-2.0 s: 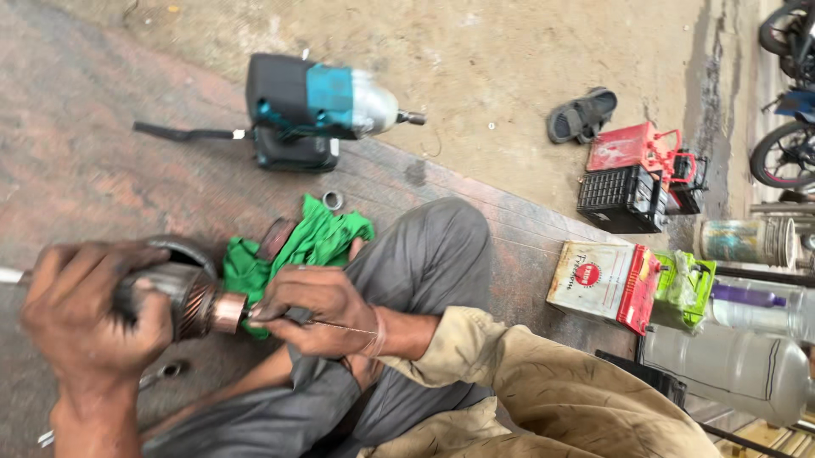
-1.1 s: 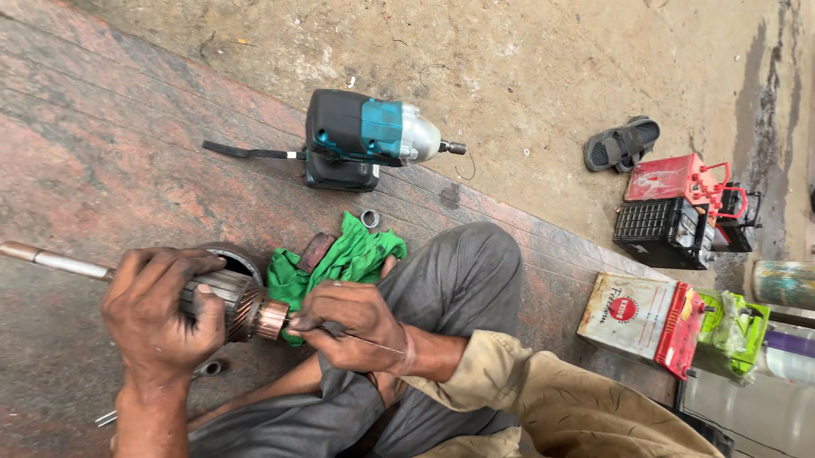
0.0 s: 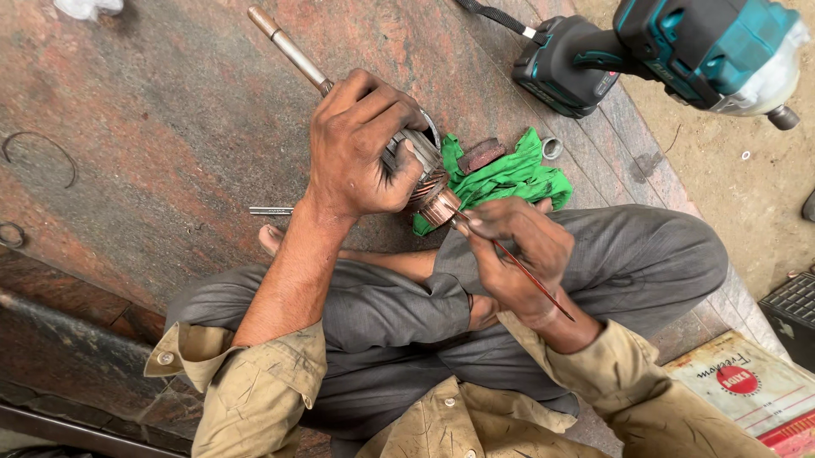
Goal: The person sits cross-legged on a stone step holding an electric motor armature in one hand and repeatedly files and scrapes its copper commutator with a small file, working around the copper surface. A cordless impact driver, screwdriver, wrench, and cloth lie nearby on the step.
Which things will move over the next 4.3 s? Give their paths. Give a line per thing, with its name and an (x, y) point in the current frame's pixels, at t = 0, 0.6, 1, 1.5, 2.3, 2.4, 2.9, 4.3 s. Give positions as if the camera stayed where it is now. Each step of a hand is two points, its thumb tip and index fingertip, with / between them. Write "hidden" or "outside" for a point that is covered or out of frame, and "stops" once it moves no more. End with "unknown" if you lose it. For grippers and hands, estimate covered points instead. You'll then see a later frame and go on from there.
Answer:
thin orange saw-blade file: (512, 261) (513, 268) (510, 260) (511, 267) (505, 265) (511, 274) (505, 260) (500, 276)
left hand: (412, 150)/(415, 126) (408, 156)/(412, 127) (413, 152)/(414, 124) (412, 155)/(413, 124) (410, 152)/(413, 124) (410, 153)/(415, 125) (412, 149)/(416, 124) (412, 170)/(410, 128)

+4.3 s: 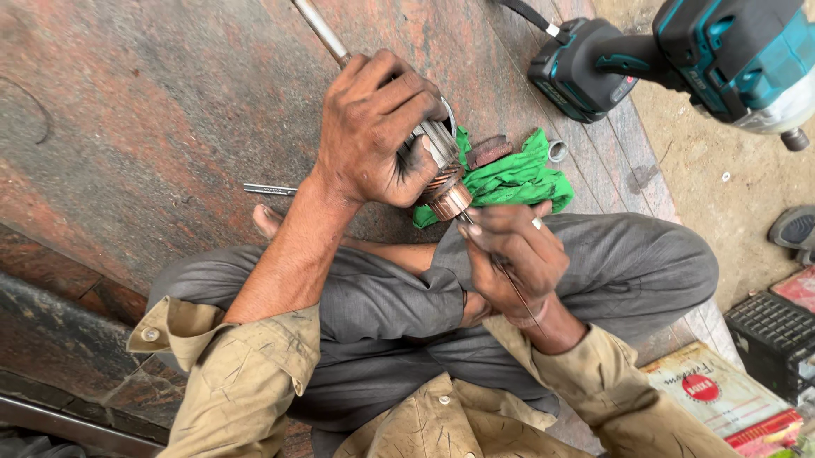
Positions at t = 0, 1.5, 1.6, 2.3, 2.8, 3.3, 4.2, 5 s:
motor armature with copper commutator: (405, 135) (408, 148) (405, 141) (383, 122) (380, 122) (403, 143) (399, 144) (404, 152)
thin orange saw-blade file: (503, 271) (564, 267) (552, 255) (525, 244) (519, 227) (526, 243) (551, 269) (515, 279)
left hand: (425, 157)/(429, 114) (440, 127)/(431, 60) (437, 132)/(430, 64) (394, 126)/(376, 69) (389, 130)/(380, 62) (420, 148)/(403, 96) (439, 132)/(421, 94) (463, 142)/(452, 134)
right hand: (468, 230)/(482, 235) (529, 251)/(539, 247) (523, 237)/(533, 230) (498, 228)/(504, 216) (490, 211)/(496, 203) (494, 217)/(506, 212) (498, 250)/(523, 240) (480, 238)/(507, 253)

